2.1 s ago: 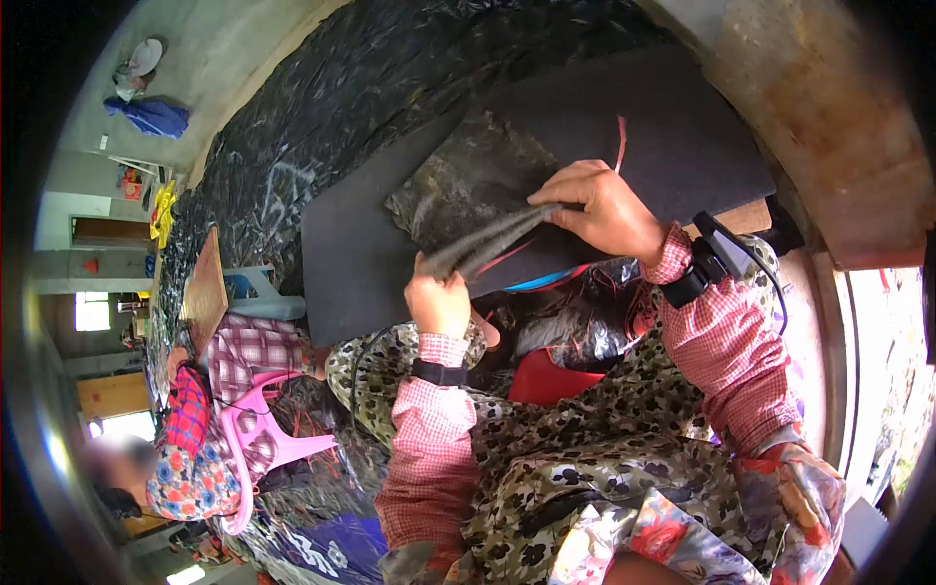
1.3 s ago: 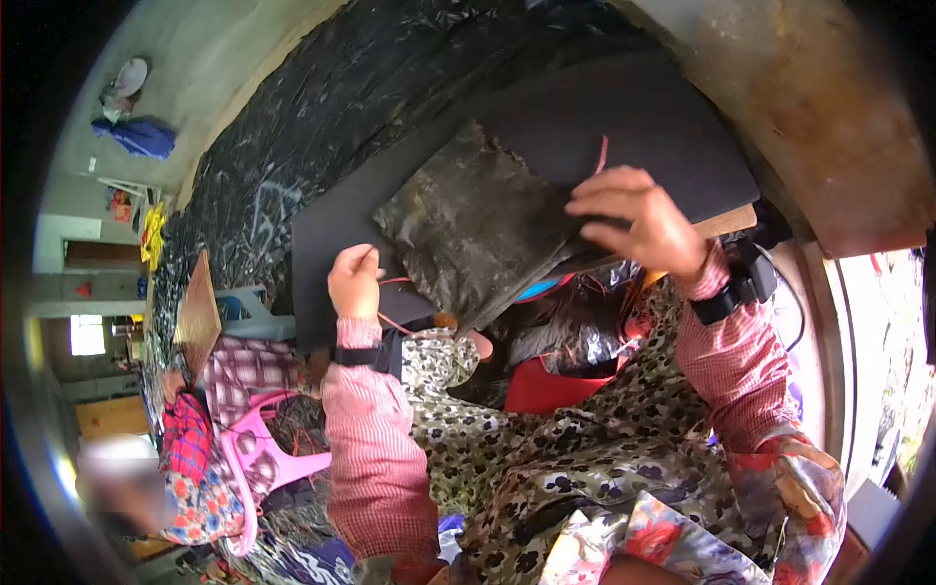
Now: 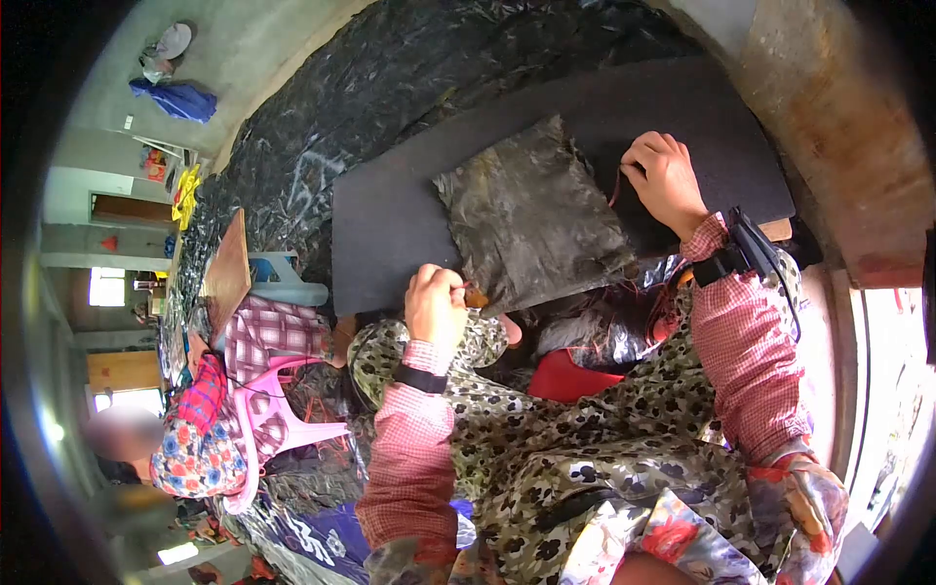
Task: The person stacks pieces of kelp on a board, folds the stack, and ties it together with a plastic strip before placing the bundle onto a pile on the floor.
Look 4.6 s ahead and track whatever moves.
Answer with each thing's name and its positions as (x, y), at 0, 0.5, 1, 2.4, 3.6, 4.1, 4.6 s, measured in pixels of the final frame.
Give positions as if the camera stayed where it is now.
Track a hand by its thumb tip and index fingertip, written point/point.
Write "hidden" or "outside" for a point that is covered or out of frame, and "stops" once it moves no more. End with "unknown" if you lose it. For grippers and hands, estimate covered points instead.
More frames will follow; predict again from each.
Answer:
red plastic strip: (616, 187) (626, 176) (638, 163) (629, 142) (617, 125) (545, 181) (554, 188)
left hand: (454, 286)/(452, 283) (432, 247)/(435, 245) (441, 261)/(440, 249) (389, 180)/(398, 161) (581, 99)/(596, 99) (603, 113)/(618, 110) (629, 129)/(642, 126)
right hand: (629, 167)/(629, 162) (626, 162)/(626, 158) (642, 165)/(658, 171) (628, 135)/(616, 143) (616, 139)/(606, 147) (612, 140)/(604, 148) (597, 154)/(593, 162)

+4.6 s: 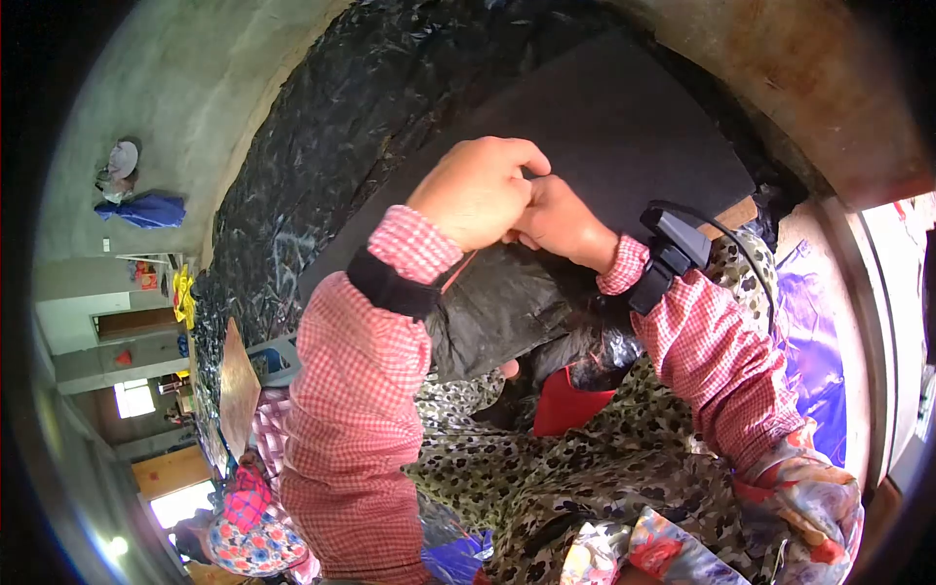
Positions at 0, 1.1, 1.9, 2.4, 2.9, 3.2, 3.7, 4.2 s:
red plastic strip: (459, 269) (497, 186) (506, 194) (485, 215) (493, 239) (505, 230) (501, 214) (469, 213)
left hand: (509, 186)/(529, 169) (319, 262)/(328, 251) (482, 228)/(487, 232) (477, 210)/(494, 231) (461, 240)/(458, 242) (461, 222)/(479, 221) (494, 236)/(503, 233) (472, 229)/(480, 220)
right hand: (494, 215)/(495, 223) (497, 206)/(489, 212) (491, 205)/(484, 224) (492, 222)/(498, 210) (538, 218)/(548, 211) (534, 214)/(548, 207) (491, 199)/(500, 205) (490, 246)/(487, 241)

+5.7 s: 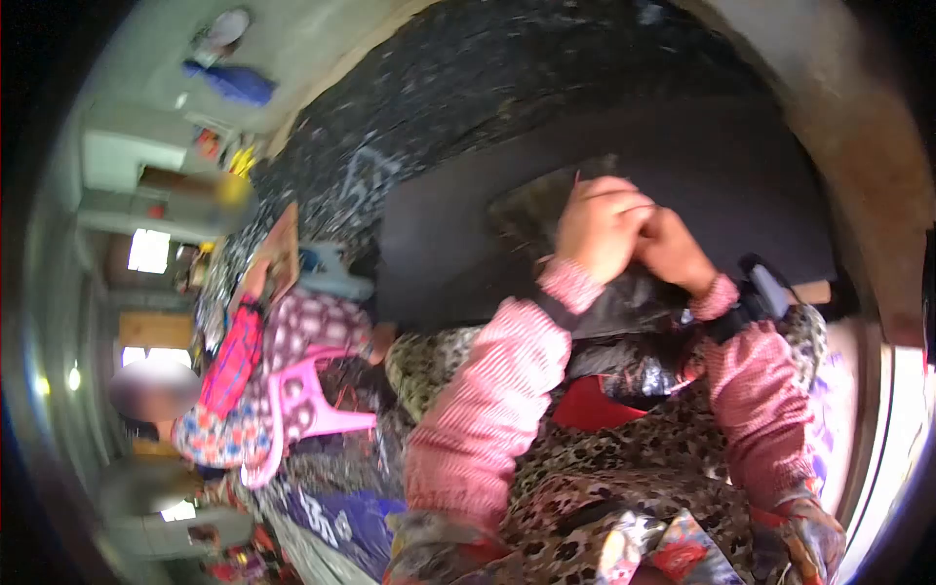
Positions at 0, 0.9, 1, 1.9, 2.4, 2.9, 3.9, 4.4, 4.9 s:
folded dark kelp stack: (614, 285) (614, 285) (614, 285) (614, 285) (614, 285) (614, 285) (614, 285) (614, 285) (577, 246)
red plastic strip: hidden (625, 196) (627, 196) (617, 200) (630, 207) (627, 209) (622, 214) (621, 220) (599, 241)
left hand: (641, 211)/(642, 206) (627, 223)/(624, 223) (625, 223)/(620, 224) (607, 218)/(602, 216) (605, 208)/(597, 208) (615, 226)/(611, 223) (613, 223)/(615, 218) (604, 220)/(603, 220) (545, 255)/(535, 254)
right hand: (623, 231)/(616, 232) (635, 213)/(623, 206) (633, 213)/(622, 206) (628, 216)/(616, 215) (623, 212)/(617, 224) (627, 214)/(622, 220) (630, 228)/(629, 216) (637, 225)/(641, 218) (617, 268)/(613, 257)

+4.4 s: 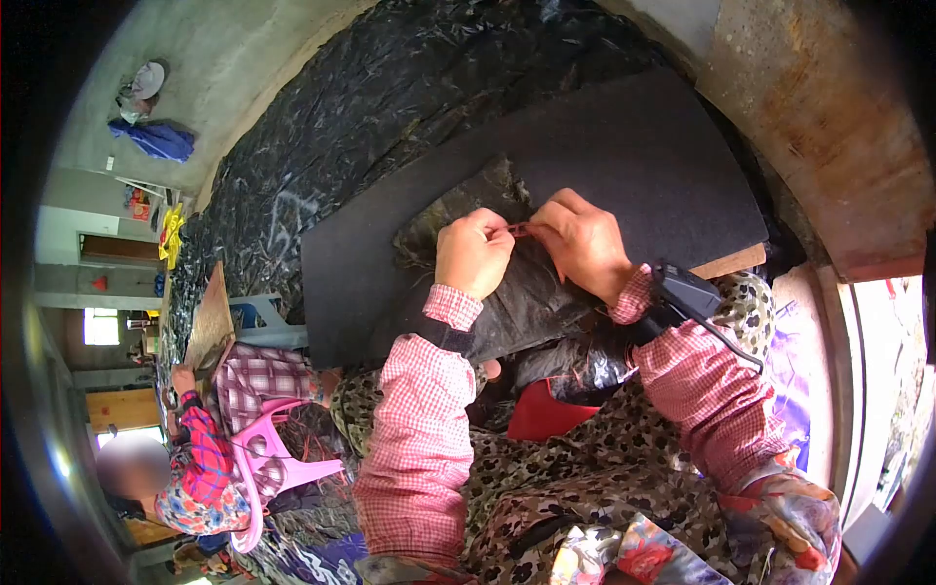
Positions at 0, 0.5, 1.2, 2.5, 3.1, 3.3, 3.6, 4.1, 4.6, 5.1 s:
folded dark kelp stack: (516, 271) (479, 265) (471, 263) (484, 258) (486, 260) (478, 273) (470, 275) (475, 268) (479, 250) (482, 264)
red plastic strip: (518, 230) (504, 255) stops
left hand: (504, 232)/(504, 231) (448, 280)/(439, 281) (426, 295)/(426, 279) (491, 304)/(458, 270) (473, 306)/(443, 275) (422, 325)/(408, 309) (428, 317)/(422, 311) (426, 297)/(419, 290) (497, 305)/(482, 270) (541, 344)/(526, 304)
right hand: (536, 231)/(540, 223) (522, 281)/(514, 270) (528, 279)/(525, 272) (528, 251)/(530, 242) (520, 213)/(529, 205) (548, 221)/(551, 214) (530, 304)/(528, 294) (529, 304)/(527, 295) (513, 236)/(516, 222) (562, 226)/(557, 214)

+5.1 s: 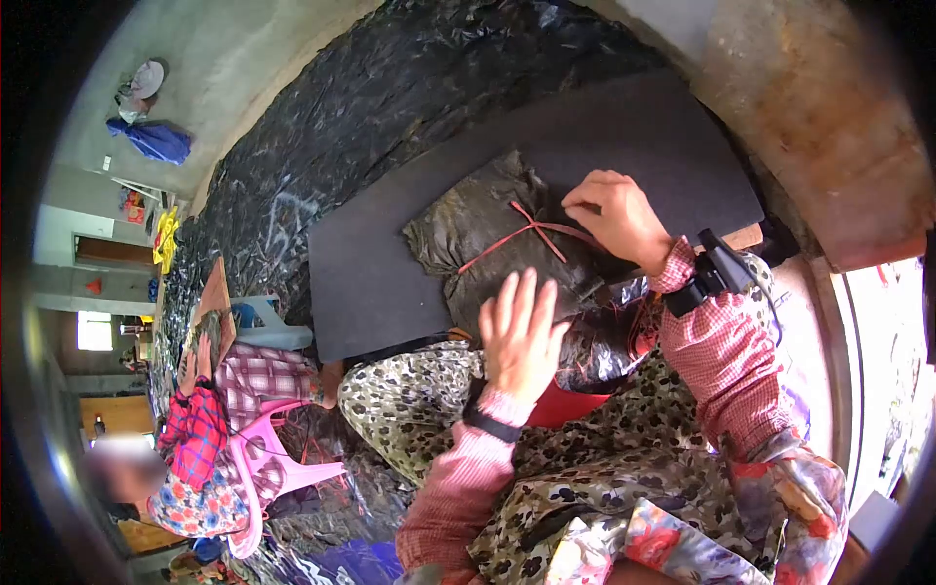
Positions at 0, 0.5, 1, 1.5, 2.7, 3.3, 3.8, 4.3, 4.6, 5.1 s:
folded dark kelp stack: (500, 246) (502, 246) (505, 250) (502, 254) (505, 256) (499, 260) (498, 247) (518, 209) (518, 216) (511, 217)
red plastic strip: (529, 225) (529, 225) (529, 225) (529, 225) (542, 232) (534, 237) (520, 203) (510, 167) stops
left hand: (558, 323)/(544, 282) (554, 322)/(564, 273) (550, 327)/(552, 284) (549, 339)/(564, 299) (561, 337)/(579, 294) (441, 300)/(431, 285) (432, 217)/(420, 216) (490, 275)/(493, 258) (494, 272)/(497, 264) (532, 289)/(525, 262)
right hand: (577, 209)/(572, 198) (553, 232)/(552, 224) (560, 242)/(554, 231) (557, 238)/(554, 225) (555, 235)/(552, 228) (552, 259)/(550, 243) (560, 302)/(549, 291) (556, 282)/(545, 271) (559, 284)/(554, 275) (529, 234)/(520, 210)

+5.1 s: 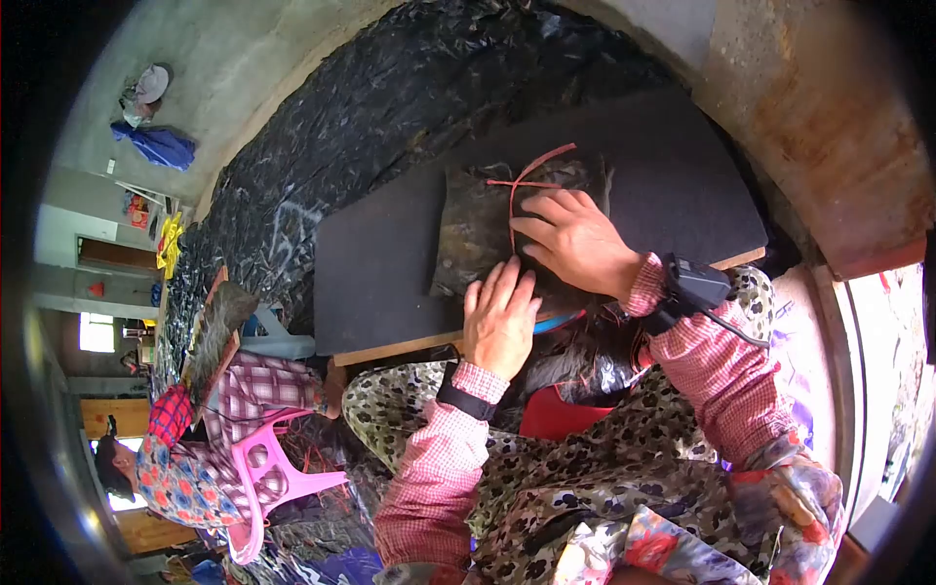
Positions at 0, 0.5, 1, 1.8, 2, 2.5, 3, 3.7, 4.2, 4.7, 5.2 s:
folded dark kelp stack: (515, 231) (530, 237) (530, 237) (539, 239) stops
left hand: (535, 302)/(529, 275) (274, 357)/(270, 349) (334, 337)/(332, 339) (465, 352)/(460, 319) (259, 386)/(252, 364) (409, 438)/(403, 421) (582, 332)/(579, 299) (614, 326)/(612, 305) (513, 289)/(506, 265) (440, 303)/(436, 293) (457, 260)/(439, 259)
right hand: (533, 248)/(524, 225) (678, 163)/(688, 149) (730, 175)/(740, 188) (601, 286)/(597, 267) (618, 252)/(617, 236) (619, 242)/(613, 222) (640, 223)/(633, 201) (617, 176)/(617, 166) (579, 201)/(587, 169) (594, 275)/(578, 238) (661, 255)/(653, 218)

